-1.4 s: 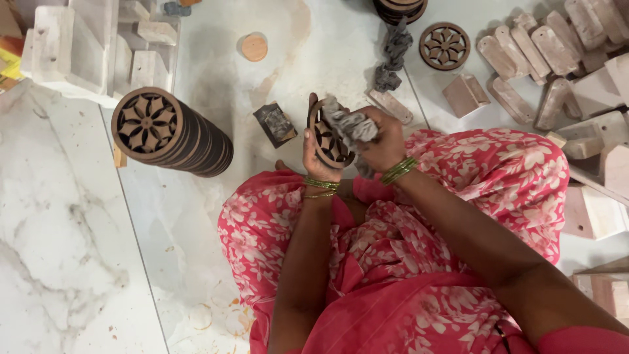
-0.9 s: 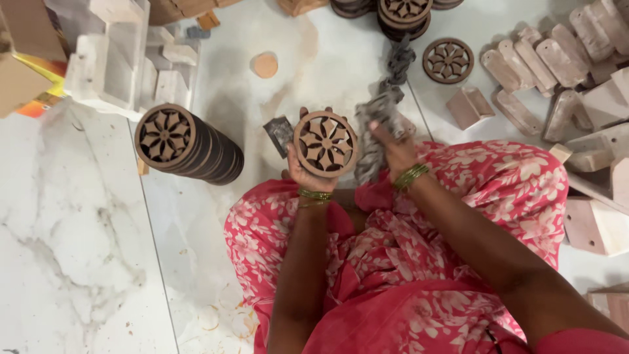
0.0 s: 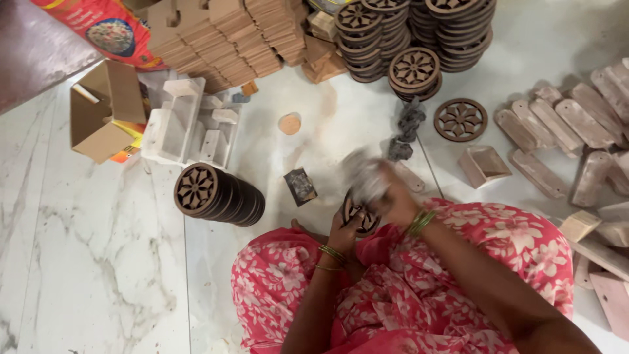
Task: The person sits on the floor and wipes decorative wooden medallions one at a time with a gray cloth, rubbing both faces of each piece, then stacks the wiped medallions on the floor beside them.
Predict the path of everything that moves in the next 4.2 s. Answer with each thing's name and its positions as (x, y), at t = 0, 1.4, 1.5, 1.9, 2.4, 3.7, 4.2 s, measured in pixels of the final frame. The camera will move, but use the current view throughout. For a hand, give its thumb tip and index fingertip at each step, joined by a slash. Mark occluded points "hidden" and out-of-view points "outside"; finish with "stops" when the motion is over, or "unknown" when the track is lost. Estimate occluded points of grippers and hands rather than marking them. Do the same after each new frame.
gray cloth: (366, 179) (378, 190) (386, 187) (365, 206) (367, 205) (372, 199) (379, 184)
carved wooden medallion: (360, 212) (371, 214) (371, 212) (366, 224) (371, 225) (367, 219) (370, 214)
left hand: (362, 214)/(363, 200) (369, 224)/(367, 209) (369, 222)/(368, 209) (369, 226)/(367, 213) (375, 227)/(369, 217) (375, 224)/(367, 215) (376, 225)/(369, 208)
right hand: (367, 195)/(364, 164) (387, 200)/(378, 181) (384, 198)/(381, 181) (382, 209)/(368, 184) (379, 212)/(367, 187) (380, 212)/(371, 184) (381, 198)/(380, 173)

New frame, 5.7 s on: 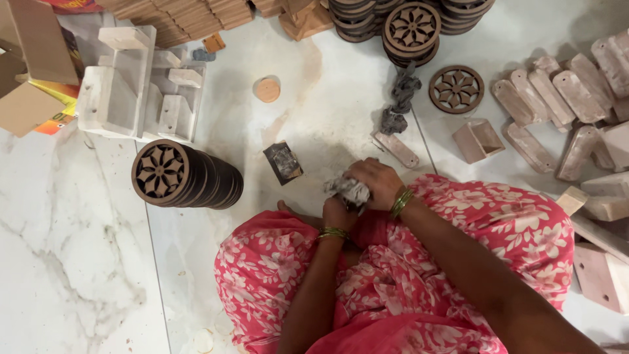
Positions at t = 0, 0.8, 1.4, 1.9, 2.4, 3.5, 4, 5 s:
gray cloth: (348, 190) (349, 178) (373, 157) (371, 158) (369, 162) stops
carved wooden medallion: (352, 204) (350, 197) (262, 161) (79, 162) (128, 161) (153, 166) (161, 166) (159, 163)
left hand: (358, 203)/(351, 191) (358, 199)/(350, 186) (272, 178)/(265, 151) (113, 174)/(87, 144) (149, 172)/(133, 143) (191, 163)/(137, 141) (201, 167)/(150, 137) (203, 165)/(157, 135)
right hand: (365, 189)/(353, 168) (362, 186)/(356, 160) (381, 168)/(383, 150) (381, 170)/(380, 147) (383, 173)/(379, 150) (380, 174)/(377, 156) stops

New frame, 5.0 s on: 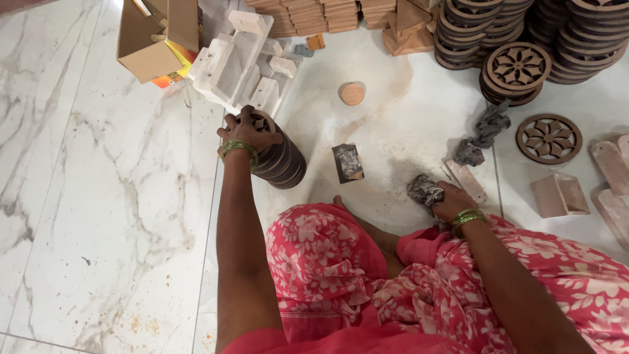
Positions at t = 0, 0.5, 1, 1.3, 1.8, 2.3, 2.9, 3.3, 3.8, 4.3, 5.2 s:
gray cloth: (425, 191) (424, 189) (422, 189) (425, 186) (534, 136) (530, 144) (526, 152) (551, 131) (477, 169) (423, 192) (407, 199)
carved wooden medallion: (548, 139) (548, 139) (548, 139) (548, 139) (548, 139) (548, 139) (530, 146) (547, 131) (495, 141) (430, 193) (387, 184)
left hand: (281, 145)/(251, 109) (278, 144)/(249, 106) (286, 132)/(247, 94) (378, 193)/(368, 153) (355, 163)/(340, 126) (277, 151)/(223, 108) (270, 156)/(228, 122) (275, 152)/(232, 119) (277, 146)/(235, 112) (346, 173)/(311, 137) (362, 180)/(364, 176)
right hand: (436, 204)/(436, 186) (435, 205)/(434, 185) (430, 204)/(431, 187) (432, 194)/(437, 175) (520, 143)/(547, 124) unknown

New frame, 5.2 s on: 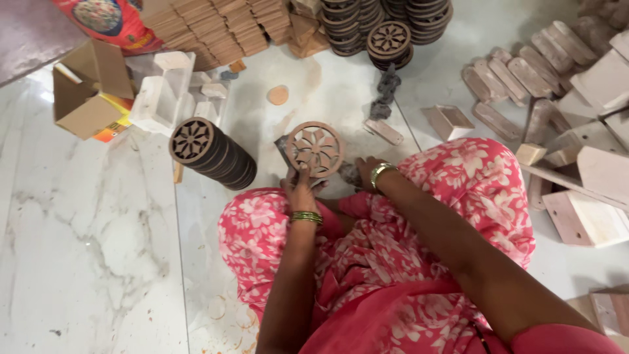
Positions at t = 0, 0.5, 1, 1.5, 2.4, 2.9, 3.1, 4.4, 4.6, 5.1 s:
gray cloth: (351, 174) (375, 142) (349, 154) (347, 150) (366, 150) (363, 146) (370, 142) (360, 161) (353, 164) (352, 172)
carved wooden medallion: (314, 149) (323, 166) (344, 168) (341, 162) (349, 161) (345, 161) (347, 159) hidden hidden hidden
left hand: (305, 166)/(306, 163) (327, 167)/(325, 166) (355, 174)/(350, 170) (356, 176)/(351, 177) (362, 182)/(355, 182) (362, 176)/(356, 169) (363, 176)/(357, 169) (363, 184)/(356, 176) (365, 188)/(357, 183) (362, 189)/(355, 180)
right hand: (365, 192)/(364, 165) (376, 155)/(385, 134) (369, 157)/(354, 134) (361, 157)/(356, 141) (365, 158)/(366, 143) (366, 148)/(370, 137) (368, 149)/(373, 138) (366, 160)/(364, 139) (367, 163)/(360, 146) (361, 170)/(352, 149)

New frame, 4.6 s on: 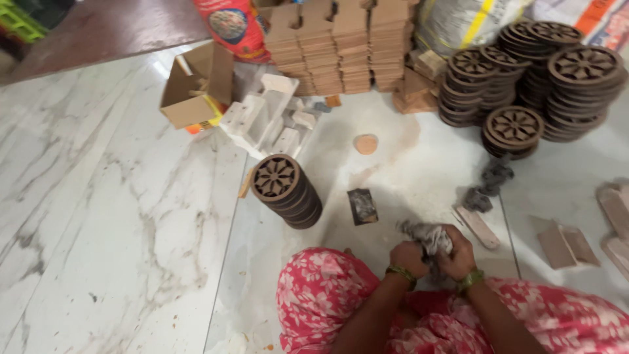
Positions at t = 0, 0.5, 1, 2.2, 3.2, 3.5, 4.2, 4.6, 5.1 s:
gray cloth: (427, 238) (424, 248) (424, 248) (445, 230) (428, 247) (450, 238) (452, 241) (432, 246) (432, 241)
carved wooden medallion: hidden hidden hidden (427, 253) (417, 262) (432, 254) (439, 252) (423, 265) (406, 260)
left hand: (429, 264)/(421, 254) (425, 265)/(419, 251) (424, 260)/(422, 252) (422, 265)/(418, 256) (424, 267)/(421, 259) (428, 266)/(420, 256) (437, 265)/(427, 258) (427, 267)/(424, 260) (415, 269)/(411, 256)
right hand: (442, 243)/(441, 221) (435, 249)/(432, 224) (432, 248)/(433, 221) (447, 240)/(454, 221) (436, 250)/(438, 226) (447, 237)/(456, 222) (452, 238)/(454, 229) (438, 246)/(443, 222) (428, 247)/(441, 223)

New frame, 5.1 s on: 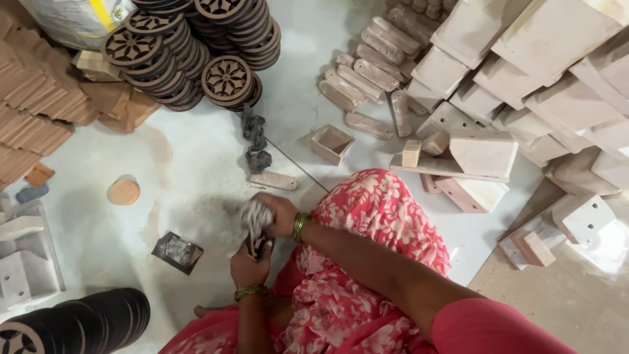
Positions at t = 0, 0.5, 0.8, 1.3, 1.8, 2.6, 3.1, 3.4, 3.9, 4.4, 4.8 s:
gray cloth: (255, 216) (257, 203) (247, 239) (256, 206) (264, 197) (282, 166) (260, 187) (251, 203) (255, 180) (231, 225) (225, 238)
carved wooden medallion: (255, 245) (256, 234) (257, 234) (258, 234) (266, 223) (214, 233) (257, 217) (261, 220) (258, 212) (254, 236) hidden
left hand: (267, 244)/(257, 237) (265, 242)/(256, 236) (267, 241)/(259, 238) (271, 235)/(258, 226) (272, 233)/(262, 224) (216, 233)/(212, 228) (241, 218)/(243, 211) (238, 216)/(236, 203) (228, 218)/(240, 205) (221, 230)/(231, 205) (211, 240)/(218, 207)
right hand: (258, 223)/(248, 196) (259, 211)/(261, 185) (257, 227)/(246, 207) (260, 217)/(253, 189) (266, 204)/(267, 181) (277, 180)/(281, 161) (278, 204)/(255, 183) (278, 208)/(246, 193) (273, 195)/(260, 176) (253, 234)/(234, 209) (247, 243)/(223, 224)

